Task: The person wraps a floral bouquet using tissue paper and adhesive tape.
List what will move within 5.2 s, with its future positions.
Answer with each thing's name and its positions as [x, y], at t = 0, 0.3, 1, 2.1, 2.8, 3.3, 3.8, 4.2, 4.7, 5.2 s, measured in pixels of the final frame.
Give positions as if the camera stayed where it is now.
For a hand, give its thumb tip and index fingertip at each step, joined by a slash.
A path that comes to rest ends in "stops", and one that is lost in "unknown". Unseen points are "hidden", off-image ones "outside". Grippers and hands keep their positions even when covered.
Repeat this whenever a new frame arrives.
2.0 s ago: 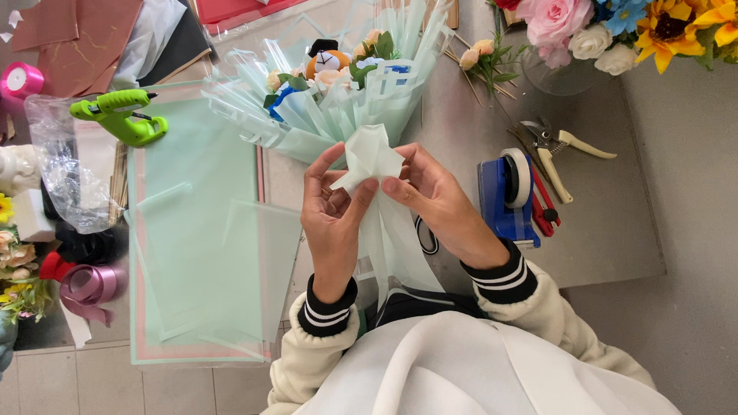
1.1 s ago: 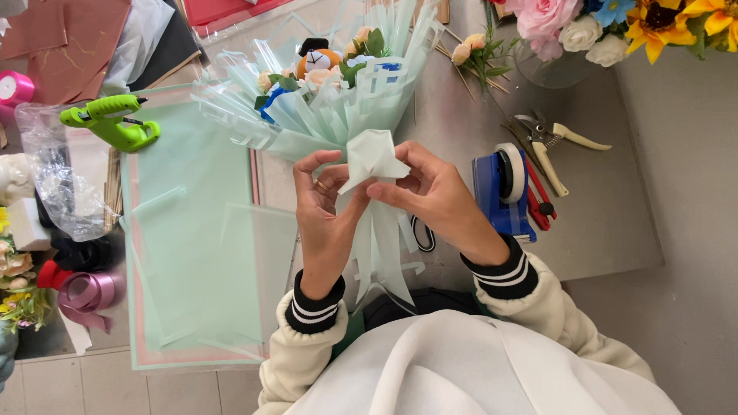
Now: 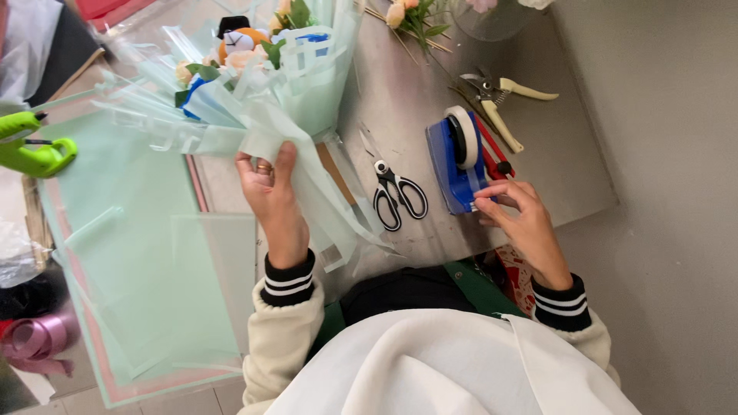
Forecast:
pleated mint-green wrapping paper: [311, 182] [313, 181] [359, 193] [346, 190] [342, 192] [341, 183] [331, 201] [341, 208] [331, 214] [320, 212]
left hand: [285, 142]/[255, 137] [287, 142]/[256, 135] [352, 180]/[317, 165] [326, 153]/[286, 137] [327, 165]/[278, 149] [330, 165]/[267, 132] [314, 172]/[260, 150] [320, 186]/[300, 166] [302, 175]/[299, 178] [285, 171]/[278, 164]
right hand: [477, 200]/[478, 195] [487, 205]/[488, 208] [433, 232]/[467, 173] [365, 198]/[335, 170] [335, 163]/[347, 136] [334, 153]/[360, 130] [320, 176]/[342, 119] [310, 169]/[317, 168] [305, 168]/[313, 168] [306, 162]/[300, 158]

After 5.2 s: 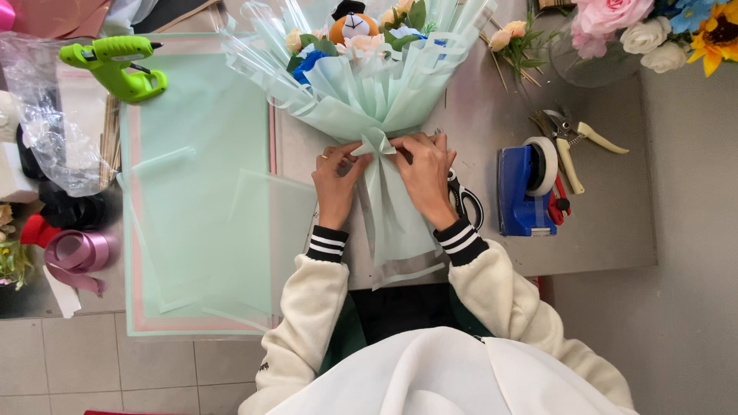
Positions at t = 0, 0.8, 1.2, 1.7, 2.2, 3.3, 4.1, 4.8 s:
pleated mint-green wrapping paper: [392, 202] [392, 197] [393, 193] [393, 195] [396, 192] [395, 187] [393, 188] [382, 182]
left hand: [371, 156]/[364, 148] [376, 166]/[373, 145] [368, 151]/[373, 141] [378, 141]/[371, 142] [386, 147]/[371, 141] [392, 155]/[374, 136] [389, 155]/[375, 137] [377, 149]/[370, 133]
right hand: [393, 152]/[390, 147] [389, 142]/[395, 138] [390, 137]/[419, 131] [416, 218]/[444, 200] [374, 279]/[402, 259] [416, 246]/[435, 260] [388, 134]/[395, 132] [387, 121]/[393, 124]

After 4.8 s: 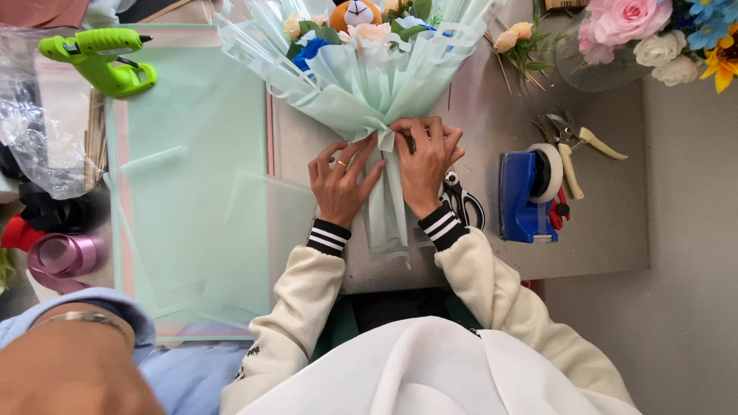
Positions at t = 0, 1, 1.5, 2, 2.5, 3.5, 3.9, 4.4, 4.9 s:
left hand: [383, 158]/[376, 142] [375, 160]/[369, 145] [373, 153]/[369, 141] [371, 149]/[366, 138] [368, 148]/[365, 144] [372, 140]/[367, 144] [372, 144]/[365, 147] [365, 142]/[361, 143] [368, 143]/[366, 147]
right hand: [393, 130]/[399, 133] [383, 141]/[405, 131] [384, 133]/[391, 122] [393, 128]/[397, 129] [391, 123]/[400, 129] [390, 128]/[397, 122] [384, 125]/[386, 125] [375, 129]/[382, 132] [375, 131]/[382, 127]

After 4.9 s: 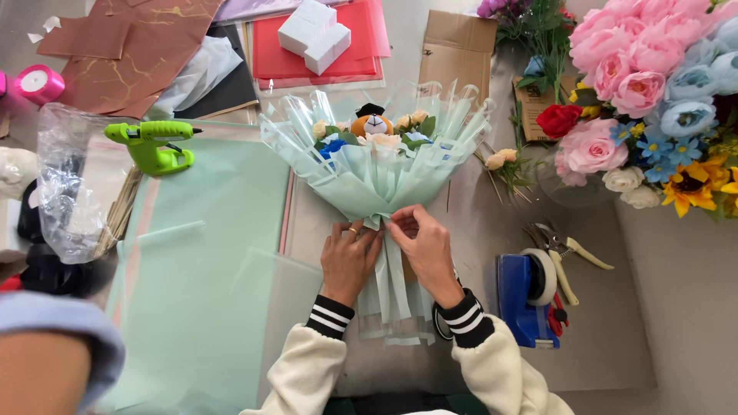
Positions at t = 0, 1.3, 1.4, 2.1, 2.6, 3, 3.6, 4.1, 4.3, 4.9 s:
left hand: [380, 234]/[377, 237] [382, 233]/[381, 232] [382, 233]/[380, 230] [382, 230]/[377, 230] [386, 233]/[382, 232] [384, 231]/[386, 227] [384, 232]/[386, 227] [390, 228]/[384, 223] [389, 223]/[384, 225] [402, 234]/[386, 221]
right hand: [387, 223]/[394, 220] [394, 219]/[401, 218] [396, 219]/[399, 218] [394, 218]/[402, 224] [387, 225]/[405, 210] [398, 212]/[395, 201] [424, 206]/[418, 199] [415, 230]/[408, 224] [432, 230]/[426, 226] [546, 327]/[544, 324]

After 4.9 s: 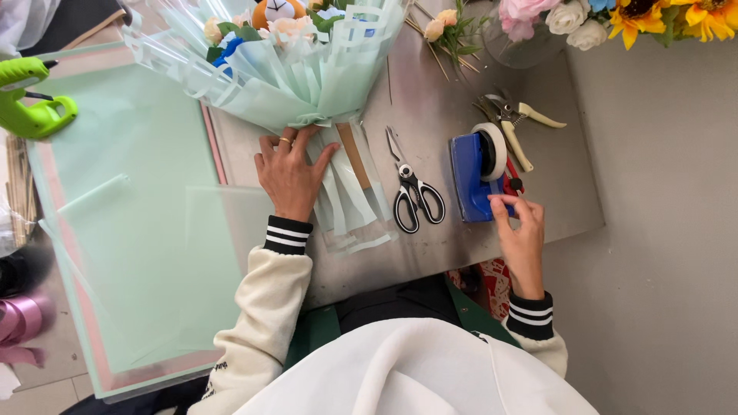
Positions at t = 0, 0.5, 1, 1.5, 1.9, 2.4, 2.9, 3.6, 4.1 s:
right hand: [496, 201]/[496, 198] [510, 212]/[509, 215] [499, 248]/[493, 240] [340, 130]/[331, 98] [334, 122]/[336, 105] [338, 116]/[338, 117] [336, 118]/[338, 106] [343, 128]/[347, 123] [483, 177]/[476, 167]

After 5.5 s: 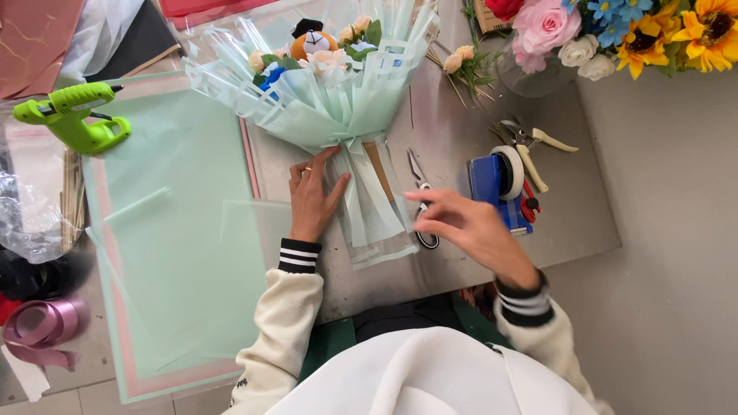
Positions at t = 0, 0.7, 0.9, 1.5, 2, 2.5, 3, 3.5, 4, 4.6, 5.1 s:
pleated mint-green wrapping paper: [367, 196] [356, 203] [354, 203] [353, 206] [355, 206] [354, 204] stops
folded translucent mint-green paper sheet: [255, 265] [255, 265] [255, 265] [255, 265] [255, 265] [255, 265] [257, 273] [259, 278] [256, 274] [280, 284] [269, 225]
left hand: [349, 175]/[336, 150] [346, 175]/[331, 149] [344, 175]/[330, 149] [343, 175]/[316, 149] [341, 177]/[298, 152] [335, 174]/[307, 157] [241, 259]/[202, 252] [254, 285]/[260, 281] [262, 364]/[266, 286] [250, 310]/[238, 320] [229, 224]/[215, 257]
right hand: [418, 226]/[409, 208] [342, 144]/[345, 141] [340, 145]/[344, 142] [333, 144]/[341, 138] [336, 146]/[341, 140] [345, 149]/[339, 140] [405, 190]/[430, 179] [308, 265]/[317, 213] [269, 342]/[249, 300] [347, 278]/[342, 268] [296, 194]/[318, 194]

